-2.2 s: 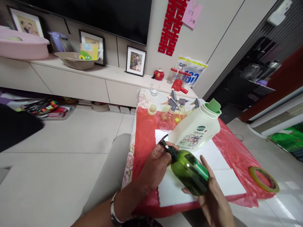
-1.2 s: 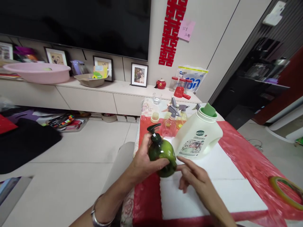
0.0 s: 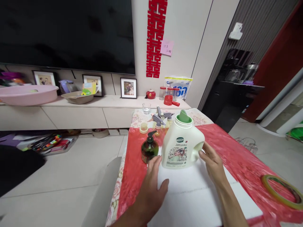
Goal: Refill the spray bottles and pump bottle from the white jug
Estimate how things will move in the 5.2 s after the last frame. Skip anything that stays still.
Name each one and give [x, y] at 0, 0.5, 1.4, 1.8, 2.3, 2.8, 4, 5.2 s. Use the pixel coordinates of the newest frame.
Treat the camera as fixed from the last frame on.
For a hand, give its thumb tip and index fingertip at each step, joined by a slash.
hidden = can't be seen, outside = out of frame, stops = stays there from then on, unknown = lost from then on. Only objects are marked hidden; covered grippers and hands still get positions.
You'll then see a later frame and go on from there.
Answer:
white detergent jug: [181, 143] [194, 147] [210, 149] stops
left hand: [164, 179]/[161, 157] [179, 178]/[169, 150] [171, 163]/[173, 162] [170, 161]/[174, 166] [166, 161]/[169, 177] [165, 160]/[164, 181] stops
right hand: [200, 152]/[200, 141] [206, 148]/[208, 151] [237, 163]/[249, 159] [194, 175]/[190, 170] [190, 174]/[186, 188] [184, 165]/[184, 186] stops

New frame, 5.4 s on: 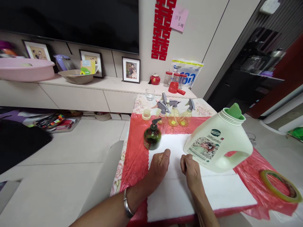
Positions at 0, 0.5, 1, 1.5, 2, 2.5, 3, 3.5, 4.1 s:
green pump bottle: [152, 137] [152, 137] [152, 137] [154, 135] [174, 153] [173, 154] [173, 154] [174, 155] [171, 154]
black pump head with tube: [155, 123] [155, 123] [155, 123] [155, 122] [178, 141] [180, 142] [179, 140] [180, 137] [147, 130]
left hand: [169, 147]/[165, 166] [169, 148]/[165, 166] [173, 156]/[172, 155] [158, 144]/[149, 123] [179, 166]/[171, 139] [175, 149]/[180, 132] [179, 153]/[183, 144] [181, 147]/[184, 143] [153, 129]/[150, 129]
right hand: [188, 154]/[184, 172] [188, 154]/[185, 172] [192, 155]/[184, 170] [198, 157]/[186, 162] [184, 159]/[185, 150] [171, 163]/[185, 140] [168, 162]/[180, 140] stops

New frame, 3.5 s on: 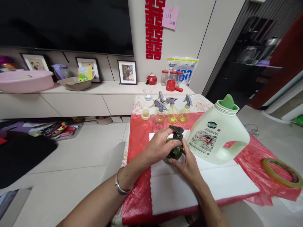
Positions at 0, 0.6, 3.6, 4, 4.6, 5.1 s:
black pump head with tube: [178, 132] [146, 128] [147, 134] stops
white detergent jug: [217, 134] [217, 134] hidden hidden [254, 172] [244, 171]
left hand: [179, 141]/[182, 137] [152, 127]/[149, 127] [177, 159]/[166, 137] stops

